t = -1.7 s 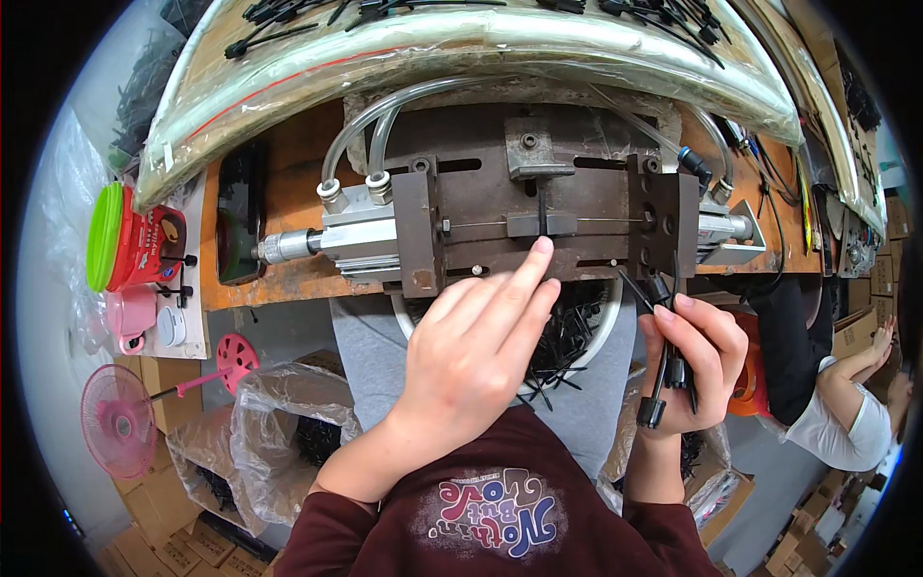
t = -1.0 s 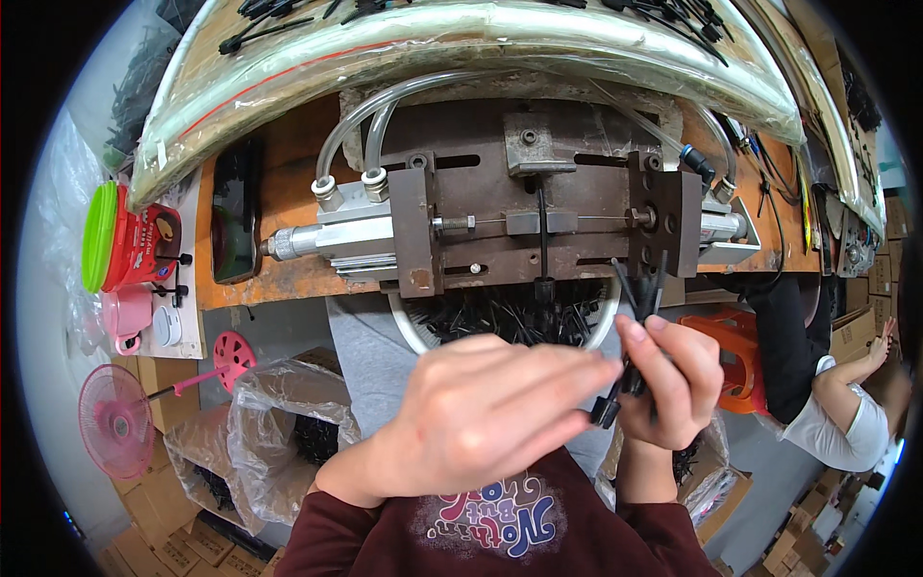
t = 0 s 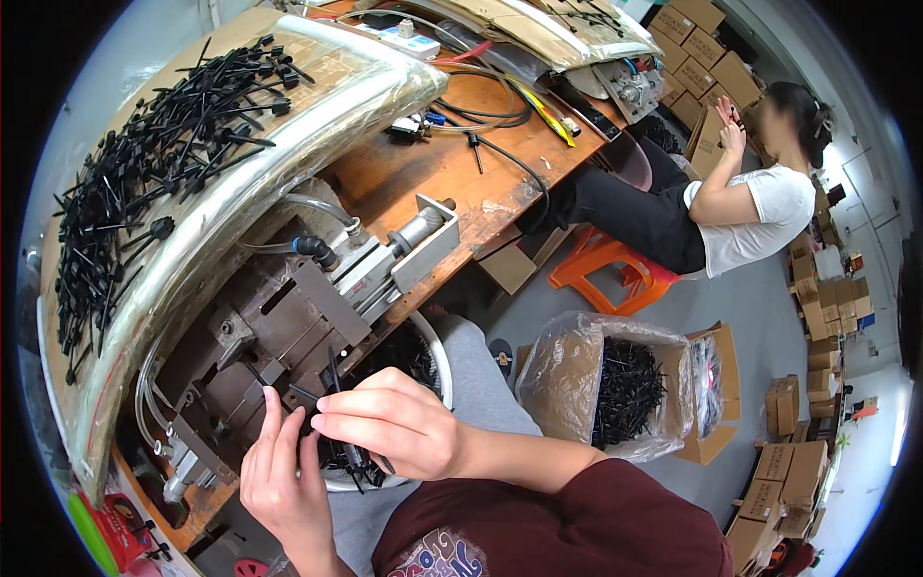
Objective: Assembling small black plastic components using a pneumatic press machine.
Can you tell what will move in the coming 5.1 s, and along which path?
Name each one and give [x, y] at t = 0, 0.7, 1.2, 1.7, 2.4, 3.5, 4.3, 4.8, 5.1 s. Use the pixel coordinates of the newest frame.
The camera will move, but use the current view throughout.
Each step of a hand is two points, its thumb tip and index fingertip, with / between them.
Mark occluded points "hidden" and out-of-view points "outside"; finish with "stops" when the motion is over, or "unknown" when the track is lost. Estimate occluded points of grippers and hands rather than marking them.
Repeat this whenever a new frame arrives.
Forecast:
bunch of black plastic stems: [350, 426] [359, 413] [334, 417] [327, 429] [353, 403] [351, 408] [353, 423] hidden hidden
black plastic stem with cap: hidden hidden hidden [274, 426] [270, 409] [259, 376] hidden hidden hidden
black plastic stem with cap: hidden hidden hidden hidden hidden hidden [370, 465] [359, 485] [278, 427]
black plastic stem with cap: hidden hidden hidden hidden hidden hidden hidden [363, 393] [377, 380]
left hand: [305, 437]/[294, 418] [303, 432]/[286, 410] [344, 454]/[322, 437] [334, 464]/[307, 430] [294, 455]/[281, 430] [294, 437]/[287, 412] [328, 495]/[312, 467] [387, 538]/[352, 517] [334, 478]/[307, 463]
right hand: [346, 433]/[323, 413] [349, 415]/[333, 400] [323, 425]/[308, 409] [322, 440]/[306, 421] [348, 412]/[337, 394] [343, 416]/[338, 399] [335, 452]/[330, 440] [353, 410]/[342, 409] [385, 395]/[354, 375]

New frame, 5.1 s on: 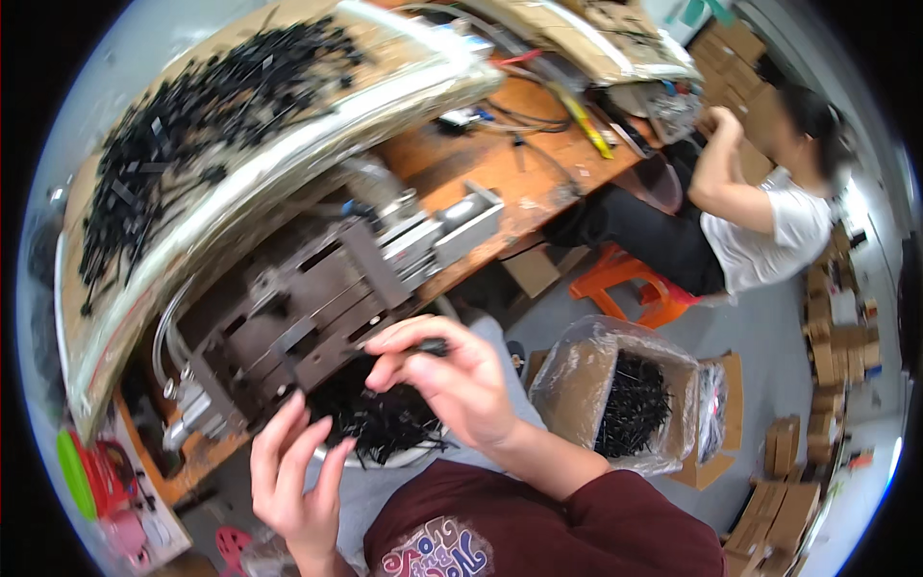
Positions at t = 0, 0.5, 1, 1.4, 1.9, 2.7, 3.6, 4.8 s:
black plastic stem with cap: [298, 387] [304, 335] [308, 330] [331, 359] hidden hidden hidden hidden
black plastic stem with cap: [411, 348] [410, 351] [374, 360] [333, 337] [304, 324] hidden hidden hidden
white bucket of black parts: [378, 397] [378, 397] [378, 397] [378, 397] [378, 397] [379, 401] [373, 405] [308, 432]
left hand: [346, 445]/[323, 426] [349, 389]/[327, 372] [349, 387]/[330, 373] [374, 437]/[356, 415] [408, 451]/[399, 433] [299, 406]/[283, 390] [300, 423]/[282, 414] [326, 476]/[285, 455]
right hand: [417, 362]/[388, 340] [454, 386]/[418, 337] [391, 414]/[374, 399] [368, 388]/[350, 372] [356, 379]/[333, 369] [431, 437]/[414, 374] [436, 431]/[413, 385] [267, 263]/[237, 229]

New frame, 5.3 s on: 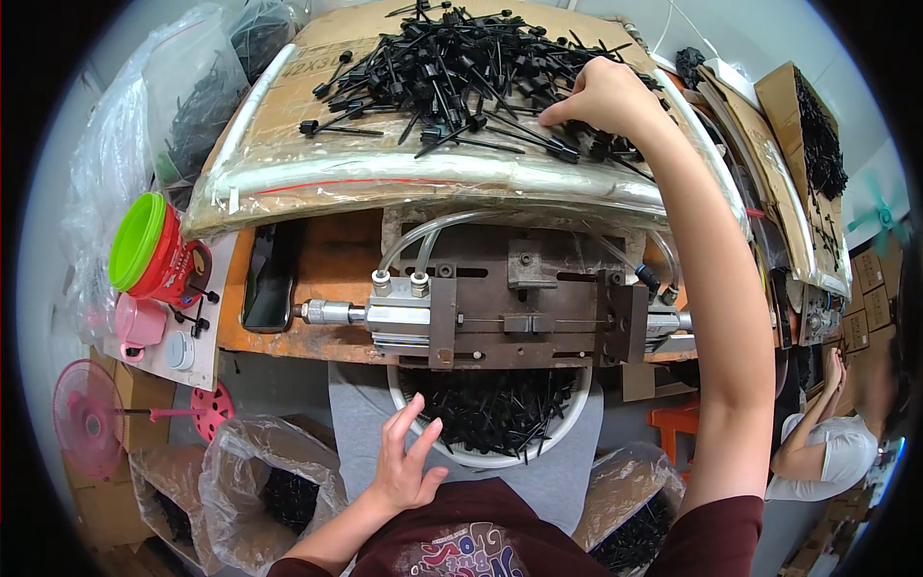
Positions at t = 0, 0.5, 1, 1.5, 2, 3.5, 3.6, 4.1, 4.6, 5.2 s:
bunch of black plastic stems: [591, 123] [585, 116] [601, 72] [657, 61] [609, 346] [596, 369] [589, 369] [627, 380] [631, 404] [581, 423]
black plastic stem with cap: hidden hidden hidden hidden [549, 409] [529, 342] [529, 342] hidden hidden hidden
black plastic stem with cap: hidden hidden hidden hidden hidden hidden [575, 367] [531, 338] [531, 325] [532, 345]
left hand: [450, 470]/[435, 419] [462, 476]/[451, 426] [465, 488]/[458, 434] [499, 522]/[513, 464] [518, 442]/[535, 385] [550, 447]/[567, 416] [551, 443]/[568, 416] [520, 399]/[526, 380] [518, 389]/[525, 371] [576, 461]/[579, 413]
right hand: [547, 125]/[583, 98] [565, 126]/[573, 107] [590, 71]/[596, 74] [638, 50]/[635, 60] [614, 356]/[598, 352] [580, 393]/[572, 388] [572, 395]/[563, 391] [633, 388]/[603, 400] [624, 414]/[598, 411] [560, 411]/[574, 383]

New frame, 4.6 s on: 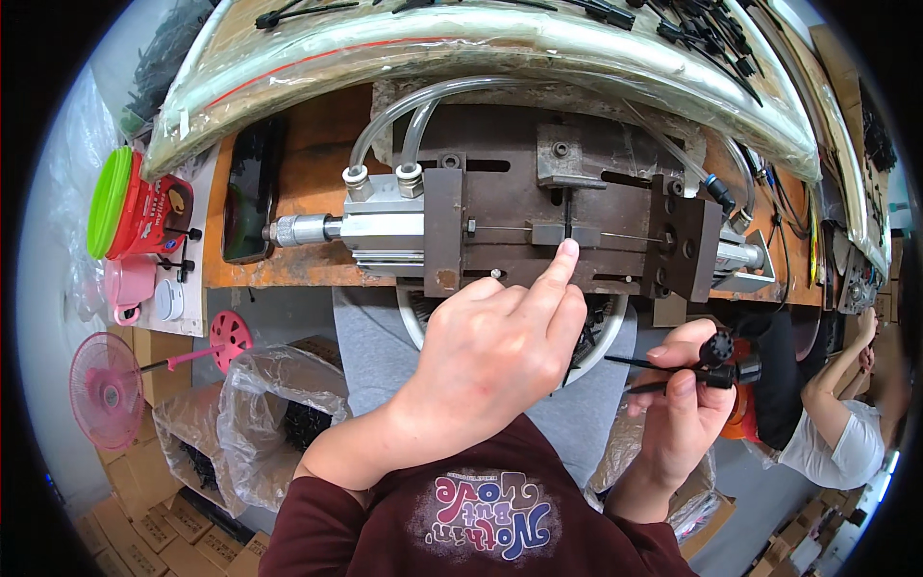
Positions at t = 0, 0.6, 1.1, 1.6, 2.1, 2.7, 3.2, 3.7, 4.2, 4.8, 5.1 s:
bunch of black plastic stems: [699, 368] [631, 382] [678, 392] [672, 397] hidden hidden hidden hidden hidden hidden hidden
black plastic stem with cap: [568, 238] [569, 266] hidden hidden hidden hidden hidden hidden hidden hidden hidden
black plastic stem with cap: hidden [624, 395] [570, 243] [567, 241] hidden hidden hidden hidden hidden hidden hidden
black plastic stem with cap: hidden hidden hidden hidden [588, 404] [569, 237] [566, 232] hidden hidden hidden hidden
black plastic stem with cap: hidden hidden hidden hidden [622, 429] [663, 412] [655, 397] [581, 249] [567, 223] [567, 222] [566, 279]
bunch of black plastic stems: hidden hidden hidden hidden hidden hidden [706, 37] [706, 37] [706, 37] [777, 48] [794, 89]
left hand: [548, 320]/[558, 299] [616, 427]/[627, 367] [558, 331]/[573, 294] [566, 346]/[575, 308] [592, 440]/[603, 391] [561, 324]/[566, 296] [564, 332]/[574, 289] [563, 361]/[572, 325] [561, 319]/[563, 295] [557, 316]/[558, 294] [588, 391]/[587, 345]
right hand: [683, 375]/[646, 360] [600, 354]/[622, 322] [654, 343]/[664, 320] [661, 356]/[656, 323] [603, 361]/[613, 305] [626, 360]/[645, 315] [656, 332]/[667, 309] [734, 106]/[769, 64] [701, 54]/[704, 16] [763, 36]/[760, 48] [768, 83]/[748, 95]

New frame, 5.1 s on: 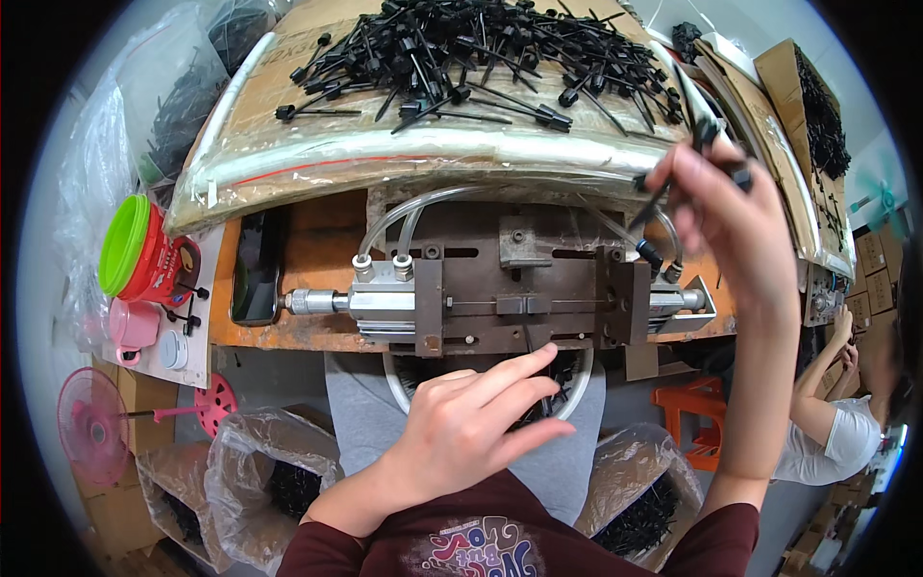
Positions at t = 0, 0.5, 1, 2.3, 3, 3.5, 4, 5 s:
bunch of black plastic stems: [699, 159] [567, 390] [661, 407] [582, 430] [606, 405] [600, 415] [601, 407] hidden
black plastic stem with cap: hidden [494, 414] [521, 318] hidden hidden hidden hidden hidden
black plastic stem with cap: hidden hidden hidden [546, 362] [574, 413] [570, 421] [555, 414] [527, 321]
left hand: [553, 428]/[547, 389] [547, 471]/[549, 389] [508, 391]/[520, 359] [561, 453]/[573, 405] [528, 481]/[543, 463] [523, 486]/[535, 466] [522, 471]/[534, 445] [556, 443]/[567, 400]
right hand: [674, 162]/[663, 173] [573, 386]/[571, 366] [630, 397]/[631, 384] [553, 437]/[541, 434] [597, 382]/[563, 384] [585, 395]/[571, 403] [583, 390]/[575, 392] [575, 414]/[587, 393]

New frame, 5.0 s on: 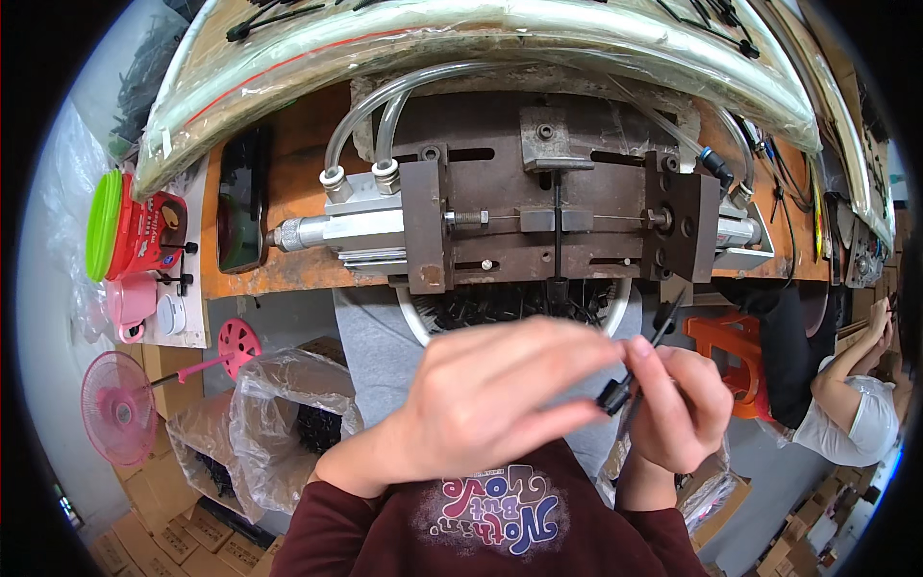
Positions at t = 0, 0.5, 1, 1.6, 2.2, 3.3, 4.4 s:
black plastic stem with cap: [637, 364] [563, 233] [559, 222] [557, 233] hidden hidden hidden
black plastic stem with cap: [635, 404] [678, 344] [667, 354] [641, 336] [620, 296] [606, 332] [558, 216]
left hand: [592, 404]/[610, 352] [547, 317]/[560, 290] [550, 308]/[557, 280] [569, 352]/[576, 306] [571, 405]/[591, 374] [559, 416]/[575, 386] [552, 305]/[556, 278]
right hand: [616, 362]/[634, 342] [647, 327]/[669, 306] [635, 359]/[652, 337] [622, 337]/[638, 338] [649, 242]/[609, 235] [627, 281]/[615, 281] [732, 71]/[727, 64]

